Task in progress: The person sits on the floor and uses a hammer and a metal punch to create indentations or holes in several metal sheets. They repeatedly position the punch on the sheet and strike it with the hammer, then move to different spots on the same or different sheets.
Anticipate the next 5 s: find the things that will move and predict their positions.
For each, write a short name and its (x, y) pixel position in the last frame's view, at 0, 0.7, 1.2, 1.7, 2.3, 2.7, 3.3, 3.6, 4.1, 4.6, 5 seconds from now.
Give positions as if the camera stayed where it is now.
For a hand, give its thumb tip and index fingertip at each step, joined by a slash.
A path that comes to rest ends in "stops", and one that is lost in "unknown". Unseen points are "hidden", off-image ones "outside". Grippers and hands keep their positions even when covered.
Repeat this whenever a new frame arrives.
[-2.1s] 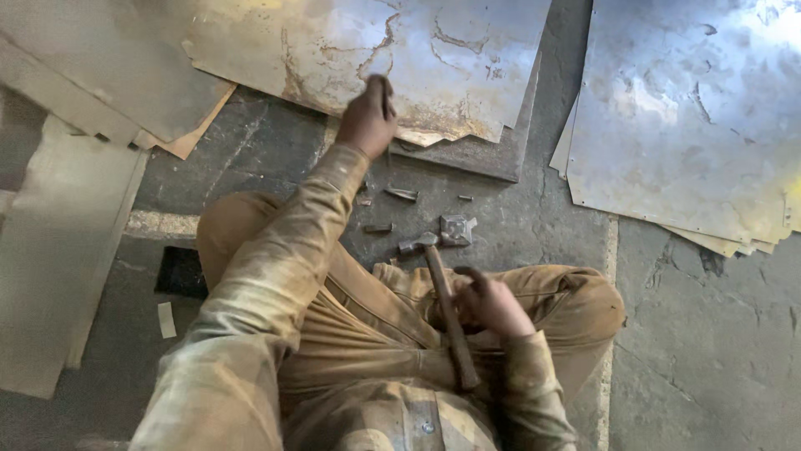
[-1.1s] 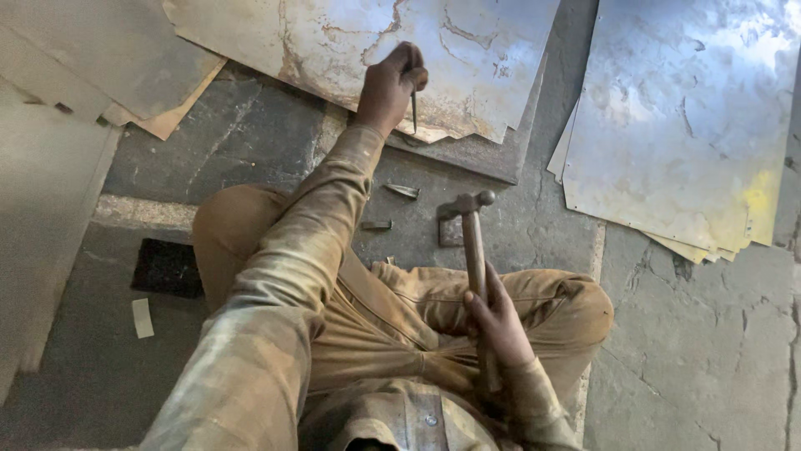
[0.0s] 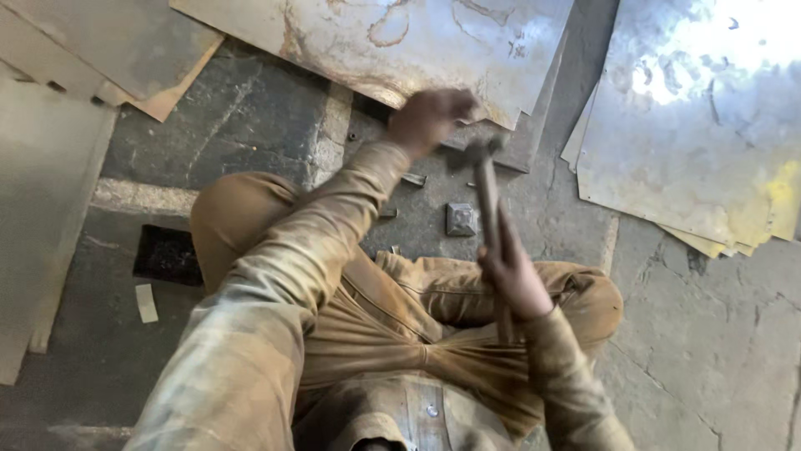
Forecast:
ball-peen hammer with wooden handle: (491, 225) (453, 296) (453, 296) (448, 288) (598, 155) (574, 119) (462, 285) (454, 292) stops
long thin metal punch: hidden (367, 147) (367, 121) (406, 77) (455, 68) (456, 79) (342, 64) (317, 121) (366, 155) (387, 80) (404, 76)
rust-stained metal sheet with notched corner: (394, 31) (434, 26) (445, 46) (435, 40) (435, 40) (435, 40) (435, 40) (441, 29) (498, 49) stops
left hand: (469, 98)/(464, 101) (378, 85)/(364, 73) (395, 105)/(381, 115) (407, 47)/(400, 46) (466, 75)/(464, 76) (466, 91)/(462, 87) (329, 25)/(337, 28) (290, 49)/(293, 70) (381, 109)/(378, 111) (393, 57)/(392, 54) (405, 53)/(401, 52)
right hand: (484, 254)/(501, 207) (505, 135)/(492, 134) (500, 140)/(492, 147) (442, 297)/(445, 269) (554, 241)/(598, 182) (543, 181)/(599, 111) (461, 275)/(455, 258) (469, 122)/(459, 120) (535, 133)/(533, 132) (502, 193)/(496, 199) (457, 289)/(444, 280)

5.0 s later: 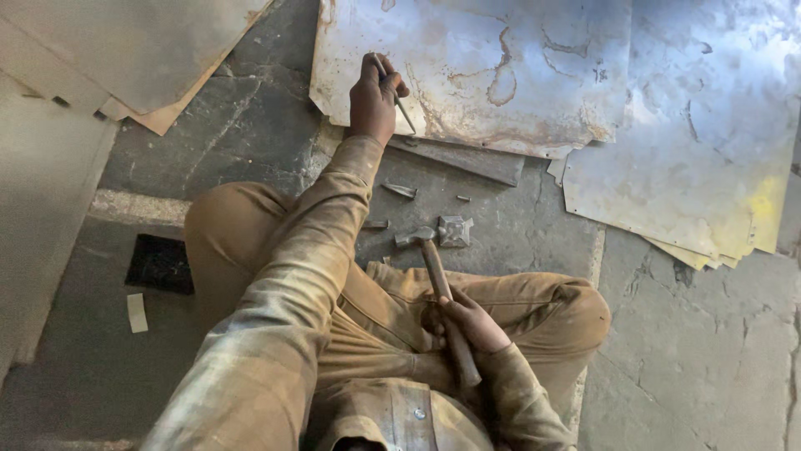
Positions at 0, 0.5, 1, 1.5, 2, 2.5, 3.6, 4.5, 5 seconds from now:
ball-peen hammer with wooden handle: (444, 298) (712, 212) (537, 120) (455, 299) (452, 311) (452, 311) (477, 254) (503, 189) (501, 231)
long thin metal punch: (394, 95) (446, 94) (437, 99) (302, 74) (362, 117) (365, 106) (436, 82) (421, 117) (394, 201)
rust-stained metal sheet with notched corner: (478, 65) (478, 65) (478, 65) (477, 74) (520, 67) (526, 69) (527, 57) stops
left hand: (395, 74)/(391, 73) (456, 101)/(461, 96) (445, 108)/(443, 101) (311, 51)/(298, 58) (380, 105)/(371, 106) (382, 98)/(363, 95) (448, 92)/(439, 84) (445, 117)/(436, 119) (433, 153)/(426, 156)
right hand: (446, 300)/(434, 292) (568, 225)/(632, 171) (526, 173)/(585, 115) (461, 290)/(453, 277) (500, 150)/(489, 141) (500, 169)/(500, 156) (476, 272)/(482, 227) (489, 229)/(512, 189) (451, 241)/(458, 234)

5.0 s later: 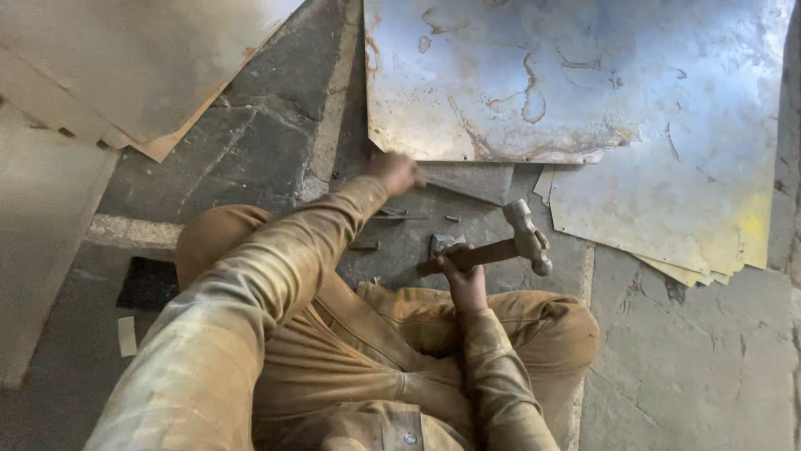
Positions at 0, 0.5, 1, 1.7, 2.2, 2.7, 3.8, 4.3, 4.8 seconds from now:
ball-peen hammer with wooden handle: (491, 252) (476, 180) (462, 159) (441, 202) (611, 173) (496, 180) (448, 153) (590, 190) (542, 230)
rust-stained metal sheet with notched corner: (513, 75) (494, 50) (485, 57) (494, 49) (458, 72) (454, 52) (405, 78) (405, 79) (394, 75)
small round metal ring die: hidden (409, 164) (409, 164) (411, 182) (406, 205) stops
left hand: (422, 177)/(416, 180) (397, 108)/(382, 104) (394, 111)/(376, 109) (405, 102)/(389, 100) (355, 107)/(306, 83) (331, 73)/(307, 68) (373, 119)/(374, 125) (361, 109)/(345, 115) (405, 133)/(392, 136)
right hand: (442, 262)/(449, 255) (456, 227)/(489, 189) (451, 192)/(474, 158) (442, 239)/(451, 196) (505, 206)/(508, 198) (474, 227)/(509, 191) (437, 201)/(463, 159) (510, 186)/(504, 188) (488, 246)/(501, 235)

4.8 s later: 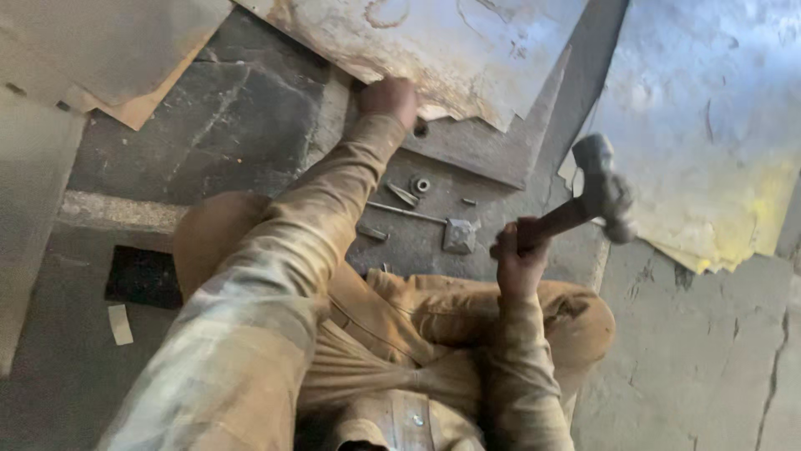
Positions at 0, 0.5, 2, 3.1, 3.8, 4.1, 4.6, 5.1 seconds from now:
ball-peen hammer with wooden handle: (563, 217) (552, 205) (588, 151) (537, 203) (597, 208) (563, 189) (552, 134) (571, 158)
rust-stained metal sheet with notched corner: (419, 31) (406, 18) stops
small square metal block: (461, 236) (460, 220) (527, 107) (449, 242) stops
short tapered steel chisel: (402, 194) (402, 194) hidden hidden (463, 64) (468, 64) (473, 69) (503, 63)
left hand: (421, 98)/(405, 99) (424, 222)/(438, 185) (503, 118)/(505, 94) (386, 179)/(389, 177) (453, 72)/(454, 63) (460, 83)/(461, 73) (465, 88)/(463, 77) (484, 71)/(483, 62)
right hand: (503, 231)/(519, 219) (505, 225)/(522, 216) (542, 189)/(590, 163) (508, 198)/(511, 195) (539, 207)/(551, 204) (532, 218)/(565, 194) (519, 192)/(566, 150) (546, 185)/(588, 155)

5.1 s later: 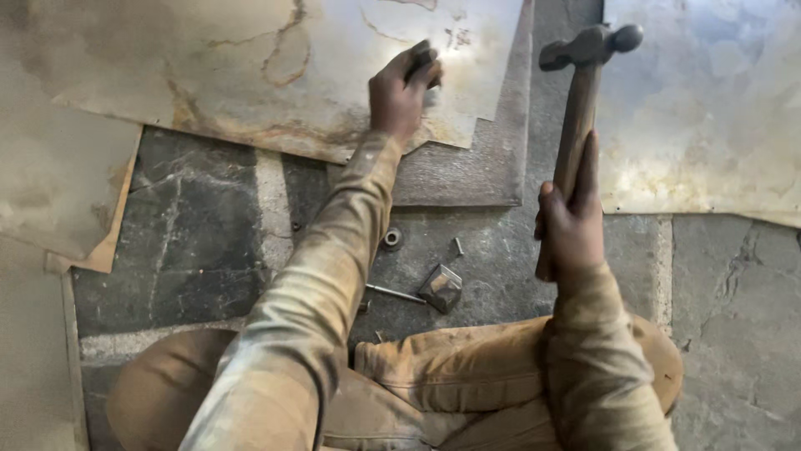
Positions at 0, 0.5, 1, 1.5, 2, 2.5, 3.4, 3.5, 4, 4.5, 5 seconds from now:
ball-peen hammer with wooden handle: (572, 144) (576, 141) (598, 115) (578, 147) (558, 159) (592, 139) (558, 150) (570, 156) (544, 217) (574, 197) (515, 327)
short tapered steel chisel: (428, 69) (459, 55) (466, 61) (431, 93) (434, 105) (441, 109) (448, 102) (452, 104) (440, 118) (448, 125) (434, 213)
left hand: (436, 66)/(434, 54) (459, 64)/(457, 49) (468, 74)/(465, 59) (426, 89)/(426, 78) (433, 106)/(433, 94) (445, 111)/(441, 99) (453, 105)/(451, 92) (454, 108)/(452, 95) (443, 117)/(444, 107) (455, 129)/(451, 114) (430, 169)/(419, 170)
right hand: (546, 188)/(596, 131) (543, 190)/(590, 130) (545, 192)/(611, 141) (541, 189)/(579, 127) (532, 191)/(568, 129) (535, 218)/(593, 159) (530, 218)/(573, 159) (530, 218)/(578, 162) (520, 255)/(559, 193) (519, 252)/(576, 197) (510, 310)/(520, 277)

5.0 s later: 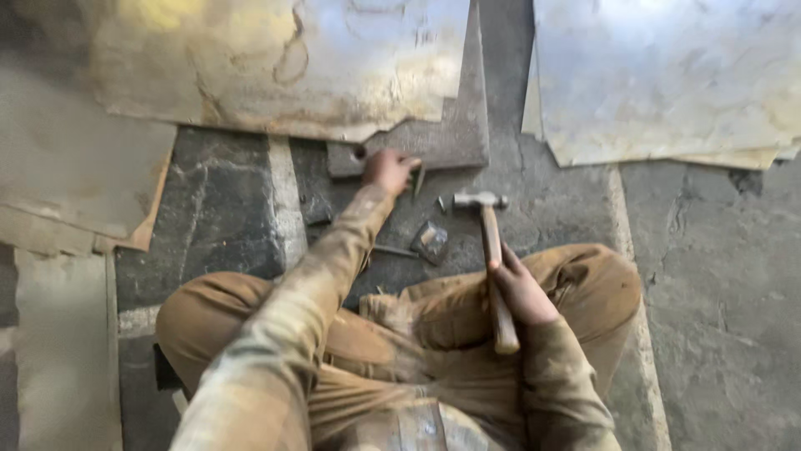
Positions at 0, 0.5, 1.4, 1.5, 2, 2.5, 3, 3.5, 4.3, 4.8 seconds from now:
ball-peen hammer with wooden handle: (493, 263) (498, 273) (498, 273) (498, 273) (498, 273) (501, 254) (517, 164) (520, 130) (495, 113) (528, 124)
rust-stained metal sheet with notched corner: (288, 53) (317, 22) (355, 53) (357, 58) (335, 61) (306, 77) (313, 89) stops
short tapered steel chisel: (417, 178) (420, 215) stops
left hand: (414, 153)/(405, 157) (319, 120)/(320, 123) (484, 128)/(494, 127) (487, 126)/(495, 122) (471, 102)/(488, 92) (409, 163)/(415, 86) (396, 149)/(402, 76) (388, 161)/(395, 85) (388, 160)/(400, 84) (390, 159)/(400, 82)
right hand: (493, 263)/(500, 237) (492, 119)/(488, 123) (478, 134)/(489, 128) (477, 133)/(489, 127) (476, 138)/(490, 124) (494, 237)/(538, 198) (533, 162)/(533, 160) (507, 148)/(529, 117) (523, 146)/(526, 91) (523, 158)/(554, 109)

